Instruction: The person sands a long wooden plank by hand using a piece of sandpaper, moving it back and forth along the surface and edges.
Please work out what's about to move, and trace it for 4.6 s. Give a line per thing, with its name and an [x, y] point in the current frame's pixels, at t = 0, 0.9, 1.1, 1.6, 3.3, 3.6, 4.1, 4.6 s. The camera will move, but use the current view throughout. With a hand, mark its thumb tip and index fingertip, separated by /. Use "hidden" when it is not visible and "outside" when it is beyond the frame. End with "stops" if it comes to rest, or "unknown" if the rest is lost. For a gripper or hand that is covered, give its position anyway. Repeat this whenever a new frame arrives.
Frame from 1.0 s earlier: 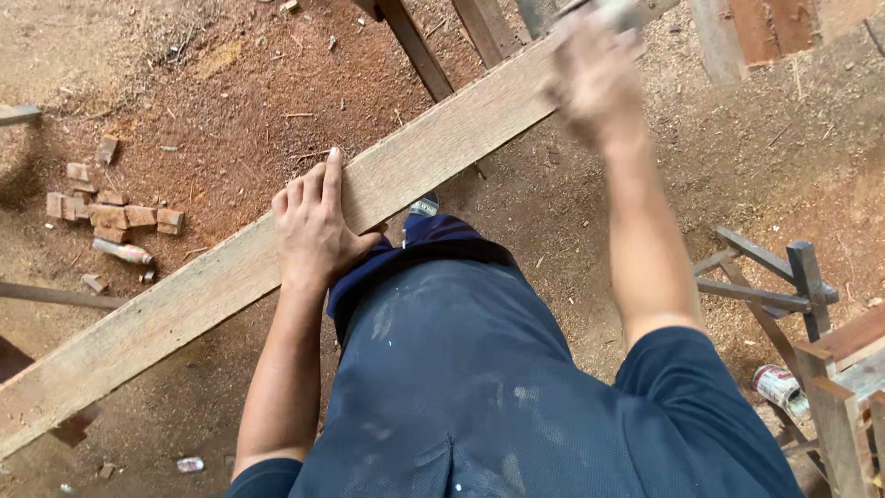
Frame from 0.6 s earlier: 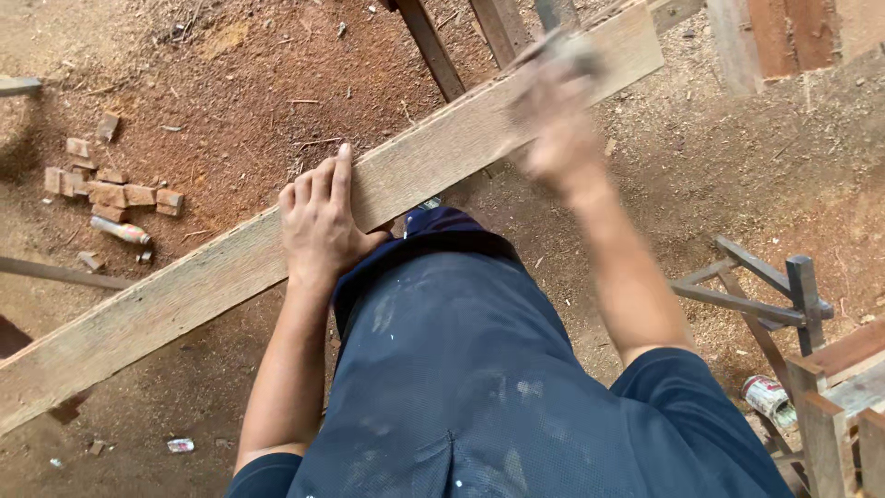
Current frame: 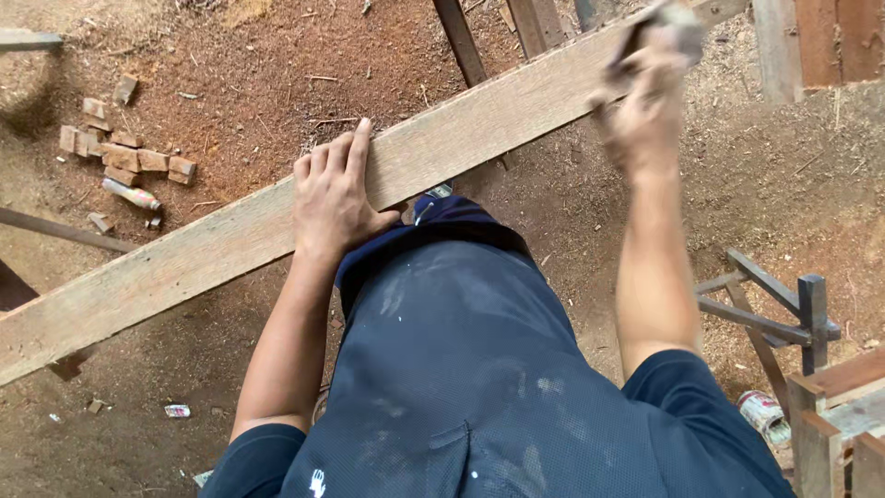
folded piece of sandpaper: [661, 39] [467, 107] [543, 69] [526, 62] [492, 66] [287, 166] [501, 65] [512, 66]
long pale wooden plank: [339, 191] [344, 188] [342, 185] [302, 206] [268, 208] [254, 203] [289, 190] [297, 185]
left hand: [397, 218]/[360, 120] [396, 208]/[357, 115] [402, 208]/[363, 109] [399, 215]/[349, 111] [316, 237]/[251, 161] [300, 222]/[234, 154] [294, 250]/[202, 167] [295, 235]/[217, 176]
right hand: [584, 97]/[620, 39] [451, 174]/[455, 135] [523, 83]/[541, 74] [528, 68]/[540, 42] [462, 73]/[477, 36] [287, 200]/[271, 147] [447, 43]/[475, 15] [481, 51]/outside

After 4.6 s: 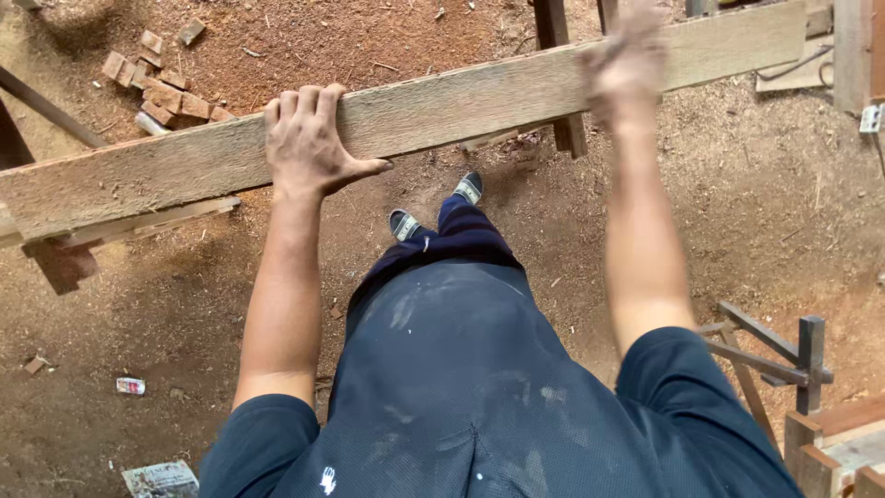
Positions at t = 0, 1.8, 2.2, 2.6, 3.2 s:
folded piece of sandpaper: [622, 58] [610, 63] [405, 120] [654, 58] [579, 93]
long pale wooden plank: [404, 118] [393, 123] [415, 120] [422, 125] [418, 140]
left hand: [386, 166]/[334, 89] [388, 174]/[336, 88] [388, 167]/[342, 86] [390, 184]/[339, 92] [398, 200]/[341, 109]
right hand: [599, 38]/outside [582, 31]/[621, 16] [378, 171]/[387, 101] [589, 42]/[641, 3] [523, 123]/[558, 54]

